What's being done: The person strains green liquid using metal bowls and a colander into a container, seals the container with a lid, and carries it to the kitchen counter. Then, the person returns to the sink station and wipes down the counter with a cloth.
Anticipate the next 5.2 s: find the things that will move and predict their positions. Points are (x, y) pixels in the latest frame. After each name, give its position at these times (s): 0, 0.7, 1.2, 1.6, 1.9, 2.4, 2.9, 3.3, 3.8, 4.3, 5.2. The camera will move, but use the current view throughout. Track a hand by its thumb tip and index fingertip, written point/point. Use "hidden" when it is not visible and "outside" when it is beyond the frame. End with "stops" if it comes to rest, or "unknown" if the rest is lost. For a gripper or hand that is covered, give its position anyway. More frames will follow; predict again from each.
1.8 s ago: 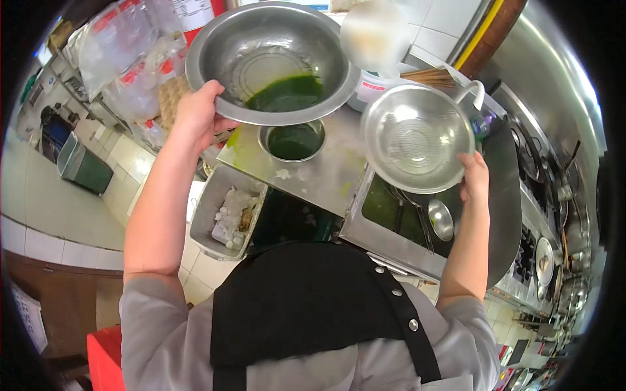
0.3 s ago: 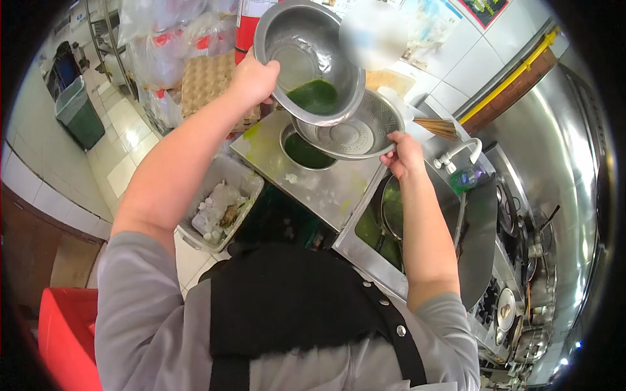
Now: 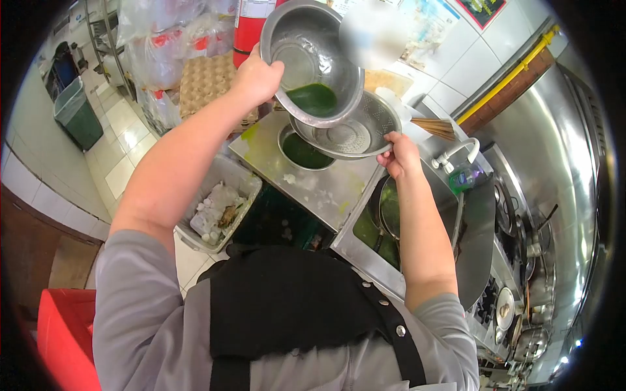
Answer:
large steel mixing bowl: (312, 63) (326, 71) (331, 72) (332, 72) (332, 72) (337, 70) (345, 66) (355, 73) (363, 76) (369, 72) (395, 90)
perforated steel colander: (348, 124) (357, 125) (358, 126) (358, 124) (358, 124) (357, 125) (355, 126) (356, 125) (356, 125) (356, 121) (380, 132)
left hand: (277, 64)/(266, 49) (292, 66)/(276, 40) (297, 68)/(281, 42) (296, 67)/(281, 40) (296, 66)/(281, 37) (300, 64)/(287, 35) (308, 63)/(304, 26) (320, 69)/(326, 30) (326, 73)/(343, 33) (329, 69)/(340, 22) (374, 84)/(407, 52)
right hand: (387, 135)/(388, 134) (395, 134)/(396, 132) (397, 136)/(396, 134) (396, 136)/(396, 133) (396, 134)/(396, 131) (396, 136)/(396, 134) (397, 138)/(396, 135) (397, 137)/(396, 133) (397, 135)/(397, 132) (399, 130)/(399, 129) (423, 149)/(422, 147)

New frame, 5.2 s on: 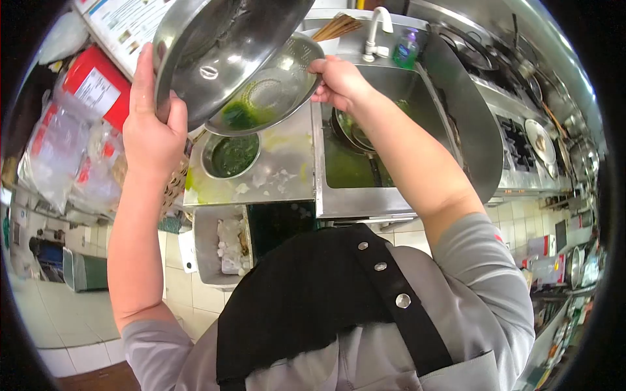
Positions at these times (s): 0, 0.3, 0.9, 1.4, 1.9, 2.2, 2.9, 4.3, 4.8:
large steel mixing bowl: (230, 51) (272, 30) (217, 33) (325, 98) (381, 116) (375, 106) stops
perforated steel colander: (268, 88) (307, 71) (326, 77) (401, 131) (356, 104) hidden hidden hidden hidden
small steel bowl of green liquid: (231, 153) (231, 153) (231, 153) (231, 153) (231, 153) (231, 153) (228, 152) (483, 267) (528, 313)
left hand: (167, 96)/(150, 48) (216, 53)/(205, 3) (171, 67)/(159, 58) (295, 104)/(292, 107) (353, 122)/(342, 110) (269, 186)/(274, 178) (184, 240)/(185, 234) (334, 217)/(337, 197) (470, 255)/(474, 241)
right hand: (309, 69)/(308, 67) (354, 61)/(353, 58) (369, 84)/(368, 82) (419, 138)/(415, 136) (420, 159)/(413, 162) (327, 156)/(324, 164) (252, 151)/(253, 156) (481, 284)/(477, 279) (517, 329)/(515, 324)

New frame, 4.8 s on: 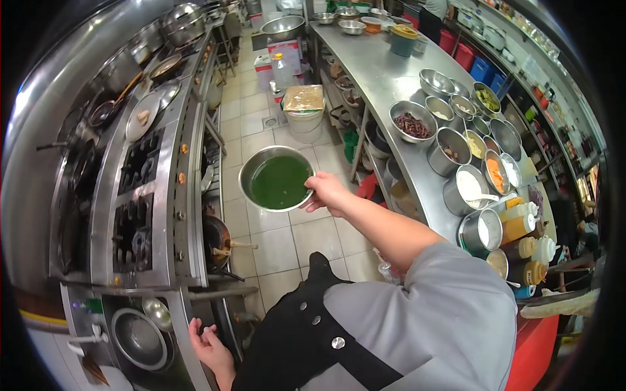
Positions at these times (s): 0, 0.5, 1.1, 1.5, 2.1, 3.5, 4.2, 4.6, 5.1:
small steel bowl of green liquid: (278, 179) (333, 87) (394, 49) (409, 51) (415, 58) (418, 59) (418, 59) (418, 59) hidden
dark container with yellow lid: (403, 40) (403, 40) (403, 40) (403, 40) (403, 40) (399, 34) (391, 27) (373, 18) hidden
left hand: (206, 330)/(195, 320) (200, 205)/(195, 196) (230, 148)/(226, 145) (233, 152)/(229, 154) (230, 92)/(228, 94) (258, 84)/(256, 88) (240, 90)/(238, 95) (228, 109)/(223, 115) (232, 156)/(229, 166)
right hand: (307, 183)/(302, 185) (351, 100)/(345, 101) (395, 60)/(394, 60) (408, 58)/(408, 60) (412, 62)/(413, 65) (386, 39)/(401, 48) (384, 35)/(394, 42) (355, 24)/(357, 27) (287, 27)/(287, 29)

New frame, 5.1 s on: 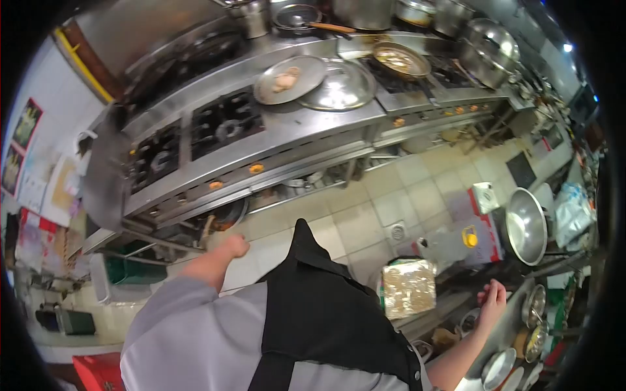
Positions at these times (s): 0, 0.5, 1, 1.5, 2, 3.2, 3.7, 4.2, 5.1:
purple cloth: hidden (73, 209) (73, 209) (73, 209) (73, 209) (72, 211) (69, 211) (60, 240) (75, 220)
left hand: (245, 244)/(241, 240) (199, 297)/(197, 295) (161, 345)/(164, 347) (168, 363)/(172, 365) (144, 353)/(150, 355) (117, 336)/(118, 337) (125, 349)/(129, 351) (108, 332)/(112, 334) (115, 339)/(117, 341)
right hand: (494, 281)/(491, 282) (369, 221)/(370, 223) (124, 256)/(127, 256) (79, 259)/(82, 258) (90, 207)/(92, 207) (66, 211)/(67, 206) (57, 204)/(59, 202) (41, 234)/(42, 231) (69, 226)/(68, 223)

